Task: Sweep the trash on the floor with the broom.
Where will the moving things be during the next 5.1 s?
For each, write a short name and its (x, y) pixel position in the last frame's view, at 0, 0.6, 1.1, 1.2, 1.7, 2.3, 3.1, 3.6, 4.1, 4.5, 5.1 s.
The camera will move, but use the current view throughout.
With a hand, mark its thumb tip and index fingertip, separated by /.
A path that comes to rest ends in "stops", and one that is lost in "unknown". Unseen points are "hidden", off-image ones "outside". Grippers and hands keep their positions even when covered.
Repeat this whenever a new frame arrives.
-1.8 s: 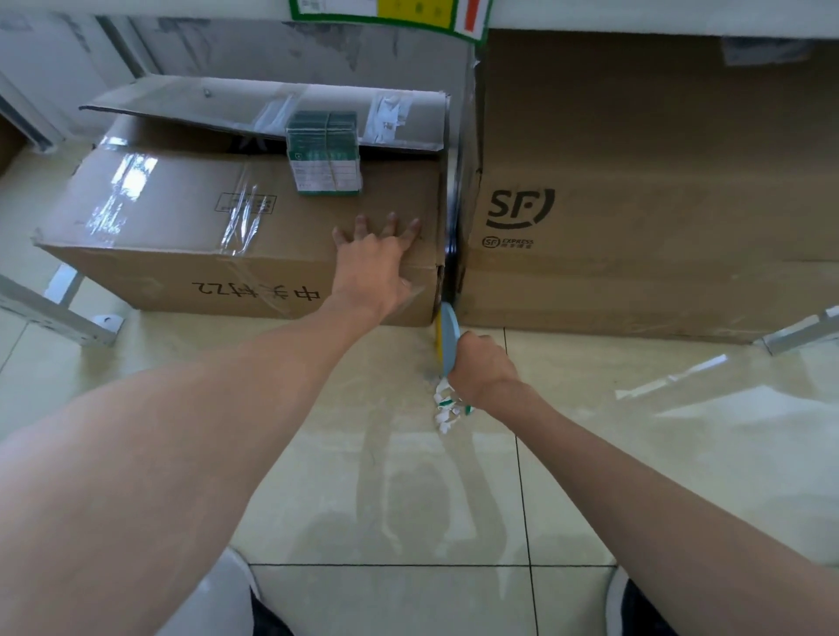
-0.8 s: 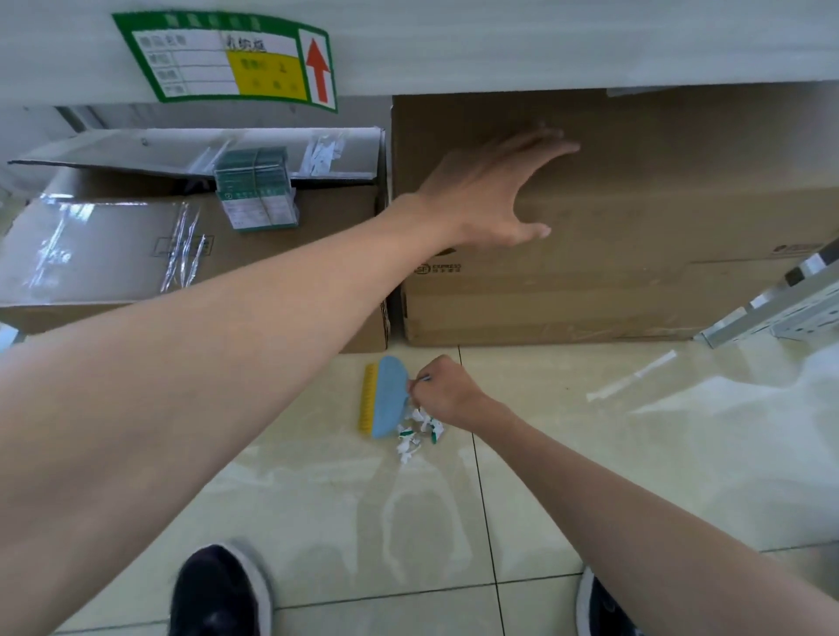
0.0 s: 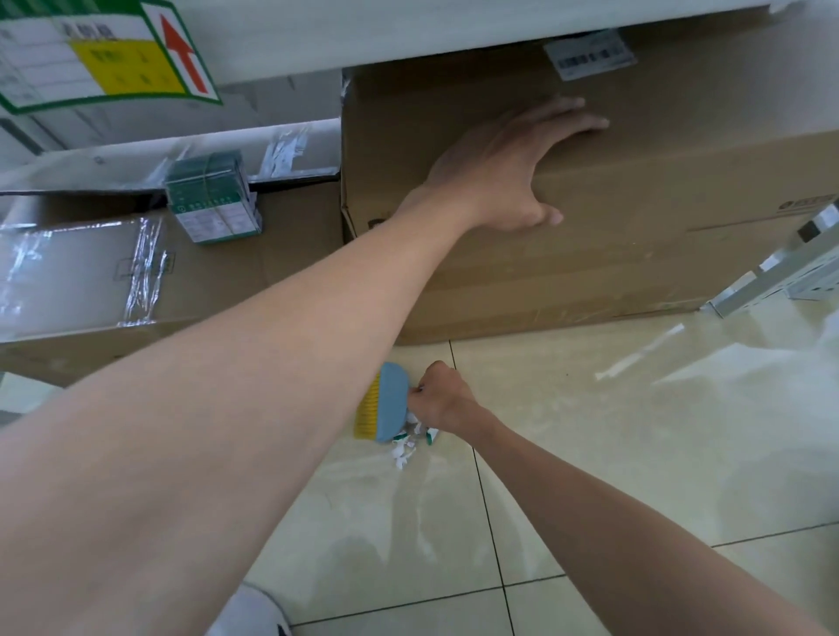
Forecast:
small blue hand broom with yellow bristles: (389, 401) (448, 394) (484, 388) (480, 383) (397, 463) (455, 426) (435, 393) (478, 375) (554, 375) (535, 370) (504, 438)
pile of white and green paper scraps: (412, 442) (456, 441) (488, 439) (498, 427) (498, 427) (490, 439) (506, 431) (510, 423) (546, 430) (573, 437) (573, 437)
right hand: (407, 392)/(425, 393) (475, 387)/(492, 388) (519, 377)/(532, 383) (512, 370)/(525, 380) (423, 440)/(436, 454) (489, 409)/(505, 422) (461, 377)/(478, 395) (514, 375)/(518, 393) (597, 379)/(598, 397) (573, 364)/(572, 386) (535, 418)/(553, 433)

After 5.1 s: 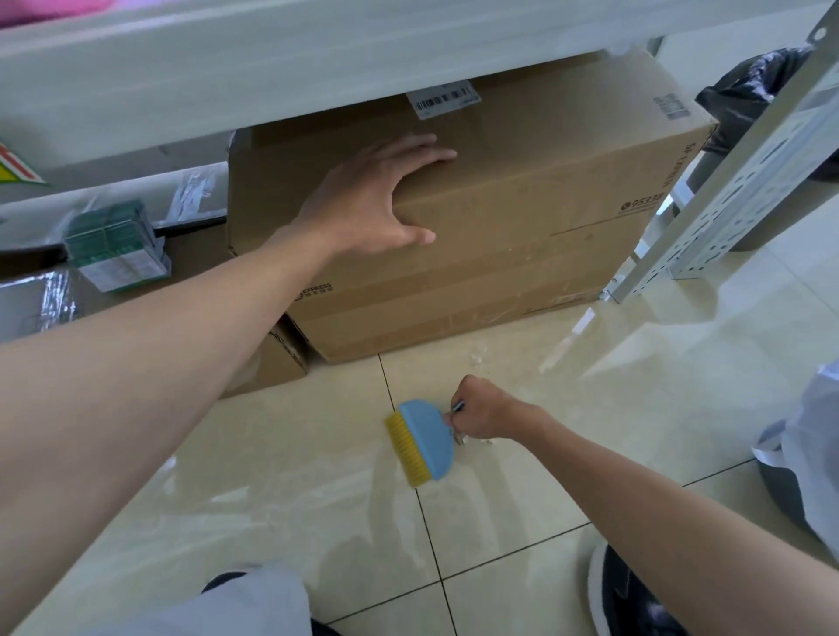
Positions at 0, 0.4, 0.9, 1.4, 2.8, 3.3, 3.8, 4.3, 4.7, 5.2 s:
small blue hand broom with yellow bristles: (425, 439) (461, 418) (493, 397) (521, 372) (610, 322) (652, 257) (637, 253) (629, 277) (629, 309) (650, 272)
pile of white and green paper scraps: (465, 435) (497, 430) (535, 405) (557, 384) (594, 360) stops
left hand: (437, 235)/(453, 145) (441, 234)/(458, 136) (640, 199)/(686, 86) (669, 184)/(699, 93) (684, 163)/(713, 113) stops
right hand: (452, 416)/(468, 428) (486, 399)/(502, 402) (520, 377)/(530, 383) (550, 357)/(566, 363) (646, 306)/(644, 314) (671, 264)/(678, 277) (642, 275)/(638, 263) (637, 298)/(636, 297) (645, 330)/(650, 325) (672, 277)/(677, 281)

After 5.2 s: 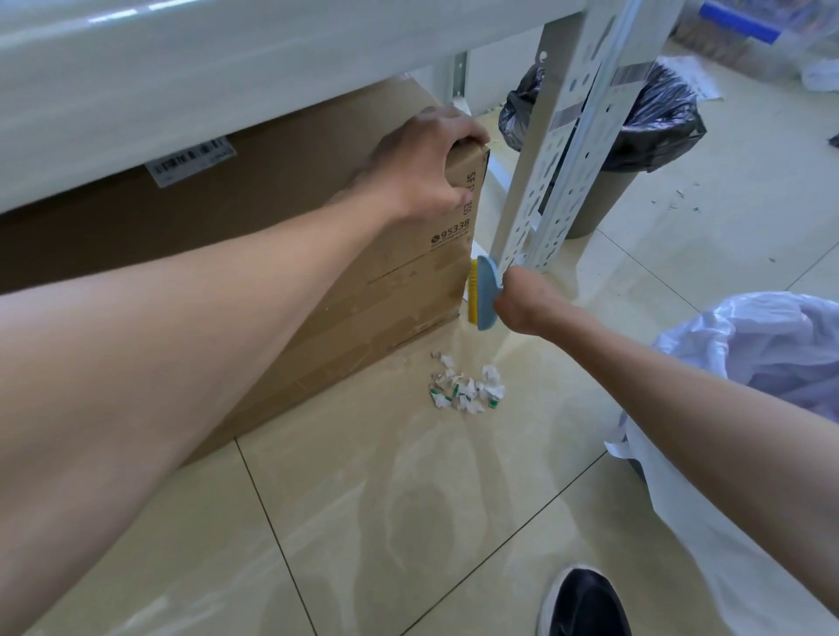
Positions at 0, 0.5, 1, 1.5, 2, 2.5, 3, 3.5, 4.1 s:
small blue hand broom with yellow bristles: (484, 292) (480, 255) (469, 280) (484, 302) (485, 269) (476, 302) (472, 285) (476, 318) (519, 324)
right hand: (504, 294)/(509, 297) (498, 281)/(499, 277) (480, 298)/(471, 289) (500, 333)/(500, 327) (506, 299)/(502, 295) (487, 348)/(483, 346) (483, 316)/(477, 313) (497, 335)/(503, 359) (547, 350)/(538, 348)

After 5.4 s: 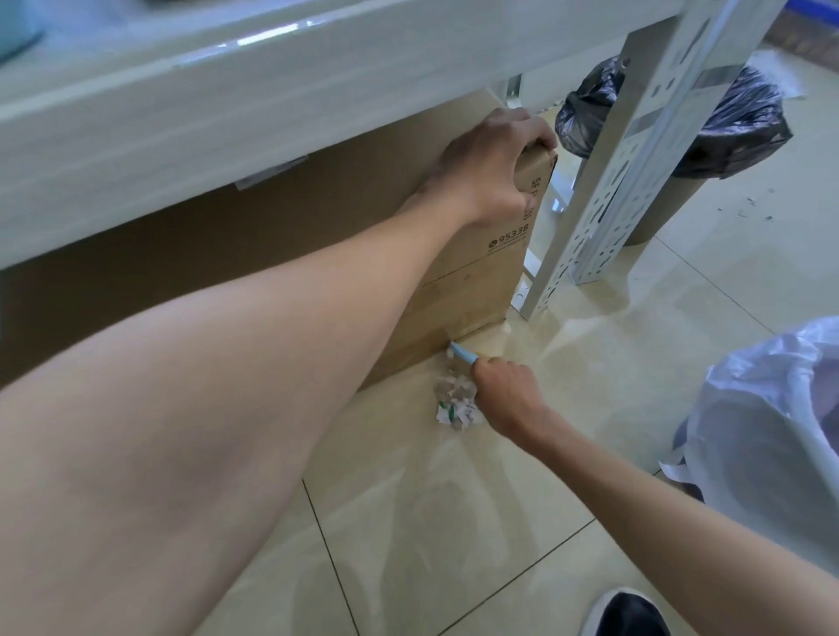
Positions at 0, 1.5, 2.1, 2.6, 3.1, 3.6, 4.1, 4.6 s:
small blue hand broom with yellow bristles: (464, 354) (462, 409) (492, 402) (473, 406) (464, 414) (466, 401) (510, 393) (539, 377)
pile of white and green paper scraps: (458, 404) (472, 440) (459, 438) (456, 437) (449, 447) (457, 448) stops
left hand: (531, 192)/(554, 139) (533, 196)/(552, 140) (532, 195)/(550, 141) (531, 196)/(551, 143) (530, 197)/(552, 142) (531, 198)/(551, 143) (474, 231)/(527, 138) (324, 289)/(327, 204)
right hand: (490, 377)/(482, 368) (524, 423)/(486, 399) (501, 432)/(488, 424) (485, 432)/(487, 433) (475, 436)/(483, 440) (487, 416)/(495, 429) (553, 395)/(566, 421) (574, 396)/(574, 388)

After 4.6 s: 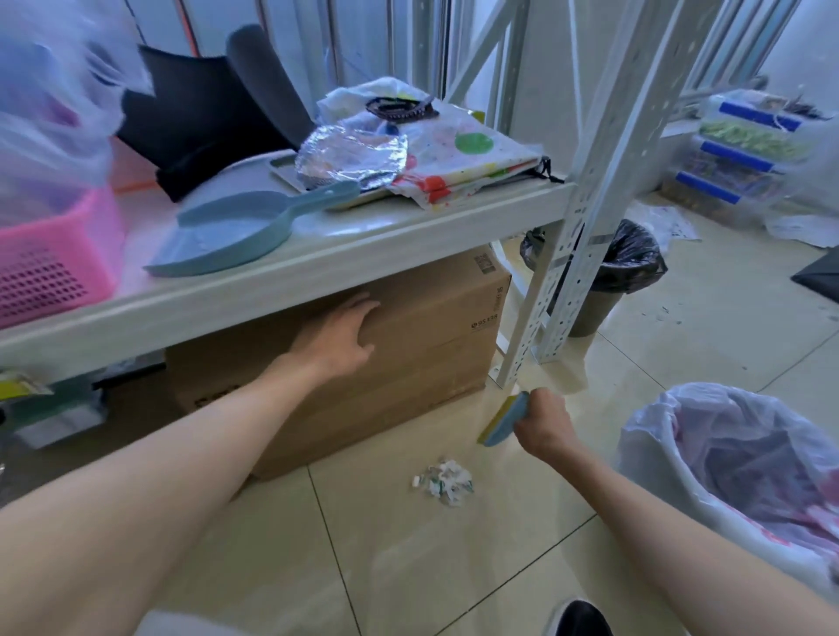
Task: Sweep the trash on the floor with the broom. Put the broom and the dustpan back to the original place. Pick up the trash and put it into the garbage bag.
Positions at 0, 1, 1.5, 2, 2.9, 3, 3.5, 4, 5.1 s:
small blue hand broom with yellow bristles: (506, 418) (543, 222) (453, 109) (432, 154) (423, 149) stops
bin lined with a white garbage bag: (734, 479) (734, 479) (734, 479) (734, 479) (734, 479) (734, 479) (764, 517) (690, 501) (615, 464)
left hand: (374, 342)/(378, 295) (387, 232)/(403, 144) (357, 165)/(351, 88) (389, 187)/(380, 123) (685, 311)/(662, 254) (703, 347)/(674, 291) (697, 432)/(665, 410) (622, 418)/(619, 417) (442, 454)/(432, 426)
right hand: (523, 420)/(523, 414) (603, 212)/(599, 225) (499, 74)/(498, 81) (455, 161)/(467, 161) (795, 278)/(786, 260) (825, 329)/(815, 309) outside (774, 458)/(780, 446) (511, 384)/(502, 385)

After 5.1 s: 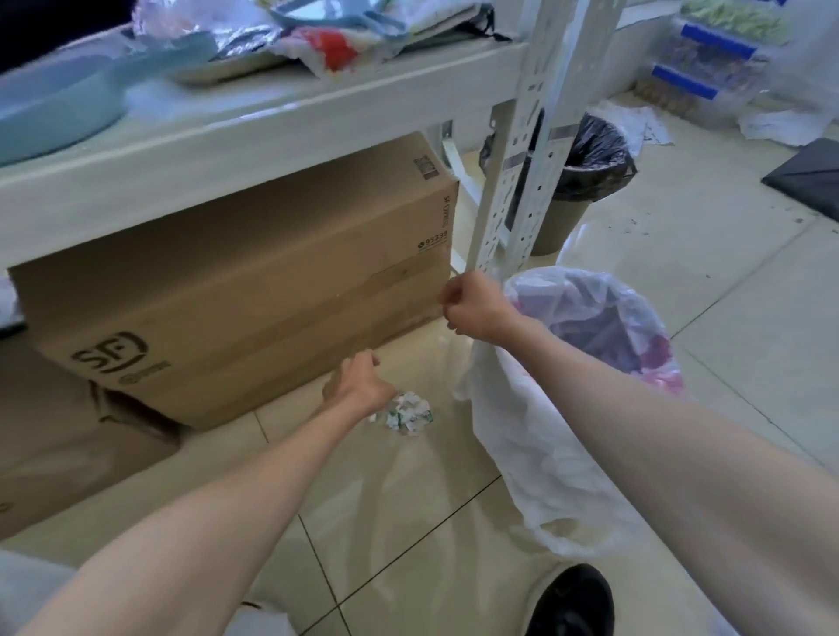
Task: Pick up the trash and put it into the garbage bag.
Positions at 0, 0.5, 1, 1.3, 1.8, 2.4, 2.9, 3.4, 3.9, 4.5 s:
pile of white and green paper scraps: (406, 413) (406, 409) (394, 402) (397, 335) (547, 303) (395, 441) (395, 441) (393, 429) (391, 425) (394, 434)
left hand: (390, 390)/(379, 362) (402, 416)/(393, 393) (380, 405)/(389, 398) (381, 345)/(387, 338) (553, 308)/(554, 310) (516, 318)/(521, 290) (390, 398)/(388, 370) (397, 443)/(391, 410) (394, 430)/(388, 421) (381, 432)/(380, 430)
right hand: (459, 309)/(450, 311) (411, 425)/(410, 397) (421, 387)/(418, 385) (436, 330)/(434, 330) (594, 301)/(596, 301) (590, 309)/(581, 295) (428, 345)/(420, 332) (401, 415)/(393, 390) (412, 420)/(412, 413) (407, 429)/(397, 413)

